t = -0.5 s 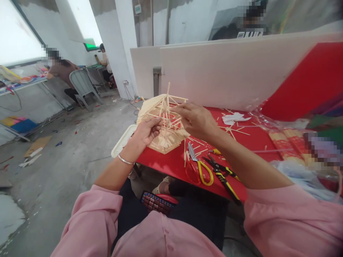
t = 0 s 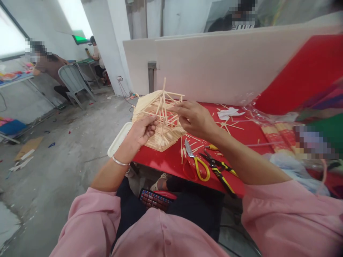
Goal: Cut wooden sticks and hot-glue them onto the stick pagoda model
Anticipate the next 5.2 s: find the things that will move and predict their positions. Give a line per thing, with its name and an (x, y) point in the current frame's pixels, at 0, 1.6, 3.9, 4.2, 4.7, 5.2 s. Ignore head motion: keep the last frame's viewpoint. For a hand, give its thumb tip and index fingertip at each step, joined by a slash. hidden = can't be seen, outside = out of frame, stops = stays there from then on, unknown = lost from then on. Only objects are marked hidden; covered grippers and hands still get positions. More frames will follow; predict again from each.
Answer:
short wooden stick: (162, 112) hidden (203, 144) (204, 143) (204, 146) hidden
clear and red chopstick wrapper: hidden hidden (186, 113) (189, 111) (224, 99) (188, 172)
left hand: (157, 116)/(155, 120) (196, 153)/(192, 155) (201, 145)/(197, 148) (202, 146)/(198, 148) (202, 151)/(202, 152) (196, 154)/(197, 158)

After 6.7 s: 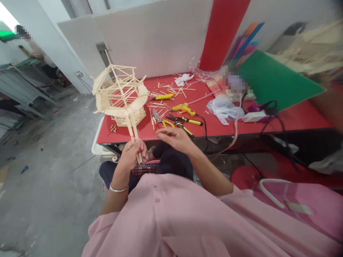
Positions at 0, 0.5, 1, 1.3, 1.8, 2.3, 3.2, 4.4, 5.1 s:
long wooden chopstick: (135, 128) (160, 134) (153, 141) (170, 130) (145, 142) (155, 120) (176, 119) (151, 123) (117, 105)
long wooden chopstick: (130, 130) (156, 139) (168, 140) (190, 120) (139, 140) (148, 120) (148, 115) (145, 122) (145, 122)
left hand: (143, 138)/(143, 148) (154, 156)/(152, 167) (151, 150)/(151, 160) (140, 169)/(136, 181) (141, 153)/(144, 148) (152, 129)/(150, 136) (146, 126)/(148, 123) (152, 130)/(151, 130) (119, 114)/(120, 116)
right hand: (155, 140)/(152, 137) (153, 121)/(146, 136) (160, 124)/(157, 132) (194, 103)/(182, 118) (138, 125)/(135, 135) (151, 120)/(157, 129) (175, 112)/(172, 118) (178, 125)/(183, 118) (185, 130)/(189, 127)

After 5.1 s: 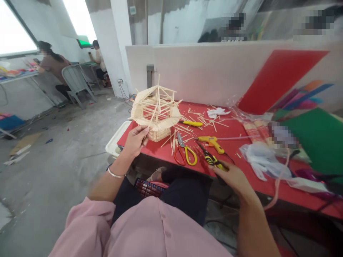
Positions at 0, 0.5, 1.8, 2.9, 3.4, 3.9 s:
yellow hot glue gun: (211, 141) (211, 141) (211, 141) (211, 141) (209, 138) (197, 79)
black and yellow cutting pliers: (211, 158) (199, 135) (181, 134) (202, 149) (200, 152) (200, 152)
long wooden chopstick: (152, 118) (152, 102) (153, 99) (151, 106) (147, 104) (149, 103)
left hand: (151, 127)/(150, 128) (150, 111)/(149, 112) (149, 107)/(150, 110) (145, 117)/(148, 118) (143, 115)/(144, 117) (144, 114)/(146, 115)
right hand: (208, 165)/(214, 162) (220, 140)/(190, 136) (198, 151)/(176, 143) (199, 162)/(212, 153) (213, 143)/(215, 145) (203, 87)/(211, 95)

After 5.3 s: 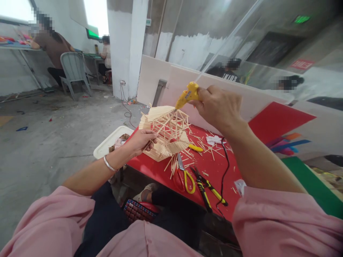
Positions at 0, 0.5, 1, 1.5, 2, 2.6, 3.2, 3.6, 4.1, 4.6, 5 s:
yellow hot glue gun: (188, 95) (189, 93) (189, 94) (192, 93) (194, 94) (194, 94) (195, 95) (194, 96) stops
left hand: (158, 135)/(158, 137) (159, 134)/(159, 136) (159, 133)/(160, 135) (160, 130)/(160, 133) stops
right hand: (191, 99)/(197, 91) (192, 98)/(197, 89) (190, 97)/(196, 90) (193, 98)/(199, 89) (199, 99)/(202, 91) (196, 101)/(202, 91) (197, 101)/(203, 92) (194, 103)/(201, 94) stops

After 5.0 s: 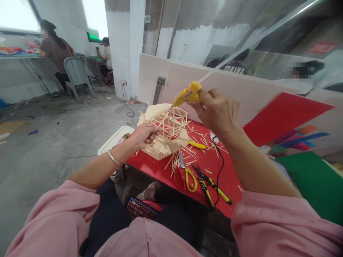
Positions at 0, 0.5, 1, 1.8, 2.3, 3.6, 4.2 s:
yellow hot glue gun: (189, 94) (188, 94) (189, 94) (192, 94) (195, 92) (197, 93) (200, 95)
left hand: (158, 128)/(159, 131) (158, 127)/(159, 131) (151, 123)/(148, 128) (149, 124)/(148, 126) (149, 124)/(149, 126) (153, 129)/(152, 131) (156, 131)/(155, 132)
right hand: (190, 101)/(198, 89) (190, 101)/(197, 90) (189, 102)/(197, 90) (192, 101)/(199, 91) (195, 100)/(203, 89) (195, 103)/(203, 91) (197, 103)/(205, 91)

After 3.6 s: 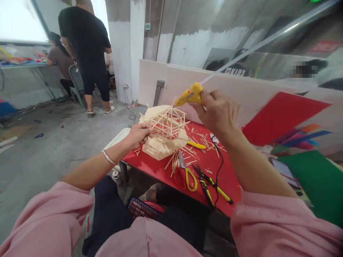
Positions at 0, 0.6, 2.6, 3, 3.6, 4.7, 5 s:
yellow hot glue gun: (190, 94) (192, 95) (230, 159) (212, 160) stops
black and yellow cutting pliers: (207, 183) (207, 183) (207, 183) (207, 183) hidden (176, 152) (180, 149)
left hand: (152, 130)/(151, 131) (155, 131)/(154, 132) (156, 129)/(158, 129) (156, 129)/(157, 130) (156, 130)/(155, 133) stops
right hand: (190, 103)/(198, 92) (193, 104)/(200, 92) (236, 159)/(242, 168) (214, 159)/(217, 157) unknown

